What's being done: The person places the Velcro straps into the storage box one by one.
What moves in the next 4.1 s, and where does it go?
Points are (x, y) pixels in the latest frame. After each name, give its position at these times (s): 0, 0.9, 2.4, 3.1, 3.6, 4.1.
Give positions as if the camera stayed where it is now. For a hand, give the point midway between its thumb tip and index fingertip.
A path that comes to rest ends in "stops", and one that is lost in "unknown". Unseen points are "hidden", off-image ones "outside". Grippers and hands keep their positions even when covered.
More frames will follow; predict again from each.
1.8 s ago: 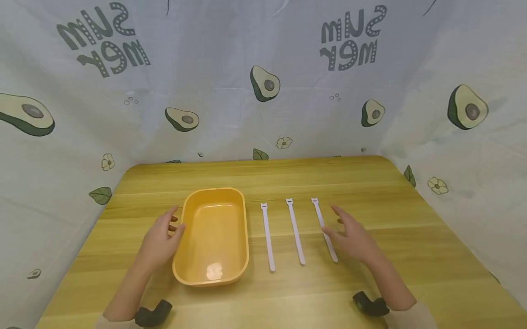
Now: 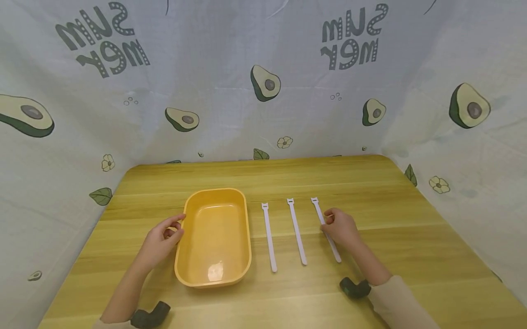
white Velcro strap: (326, 229) (326, 231) (300, 227) (283, 225) (271, 225) (256, 226)
right hand: (335, 223) (336, 226) (310, 219) (293, 216) (280, 216) (266, 217)

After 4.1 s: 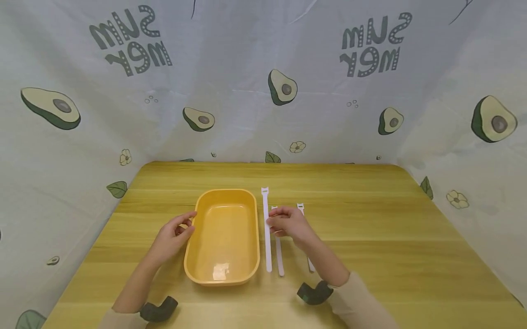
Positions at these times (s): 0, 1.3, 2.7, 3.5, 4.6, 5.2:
white Velcro strap: (267, 228) (228, 228) (209, 233) (211, 240) stops
right hand: (277, 220) (237, 219) (218, 225) (221, 233) stops

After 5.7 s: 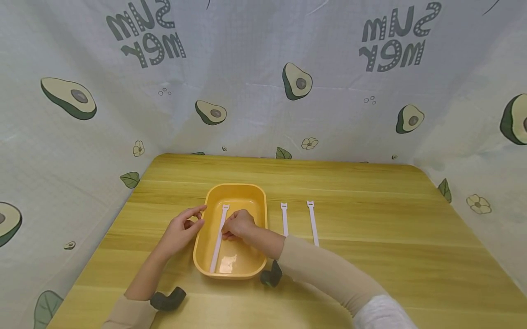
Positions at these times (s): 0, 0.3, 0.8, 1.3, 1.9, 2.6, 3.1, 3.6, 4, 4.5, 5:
right hand: (231, 231) (232, 230) (232, 222) (251, 216) (286, 215) (312, 218) (327, 223) (328, 227) (327, 227) stops

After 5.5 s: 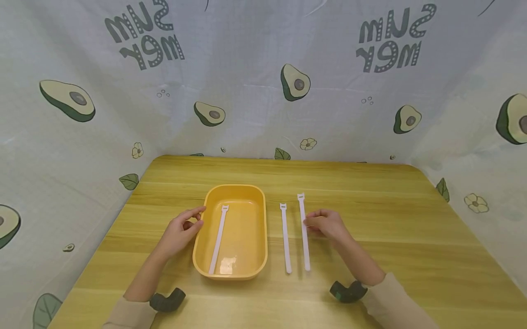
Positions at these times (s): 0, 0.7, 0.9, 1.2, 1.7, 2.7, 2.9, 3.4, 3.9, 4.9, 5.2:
white Velcro strap: (305, 231) (291, 230) (286, 229) (277, 228) (261, 228) (241, 224) (237, 224) (228, 225) (226, 228) (231, 237) (230, 237)
right hand: (315, 221) (302, 220) (298, 220) (290, 218) (274, 218) (253, 213) (248, 212) (239, 214) (237, 218) (242, 229) (243, 229)

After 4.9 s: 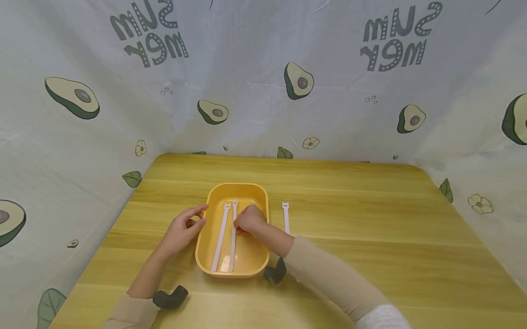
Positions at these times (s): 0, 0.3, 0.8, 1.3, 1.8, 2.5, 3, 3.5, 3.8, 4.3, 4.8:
right hand: (245, 227) (246, 227) (247, 227) (243, 223) (240, 216) (268, 209) (286, 211) (292, 217) (296, 220) (299, 223) (299, 227)

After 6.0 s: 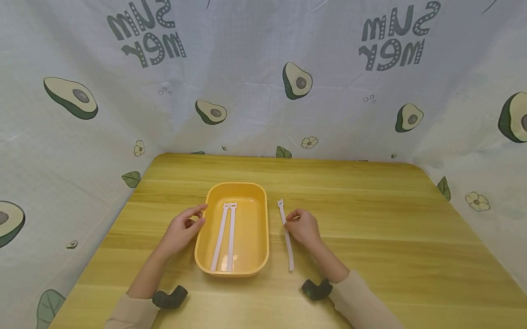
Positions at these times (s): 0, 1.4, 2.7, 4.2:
white Velcro strap: (287, 235) (266, 227) (230, 227) (241, 235)
right hand: (297, 225) (276, 214) (241, 215) (254, 220)

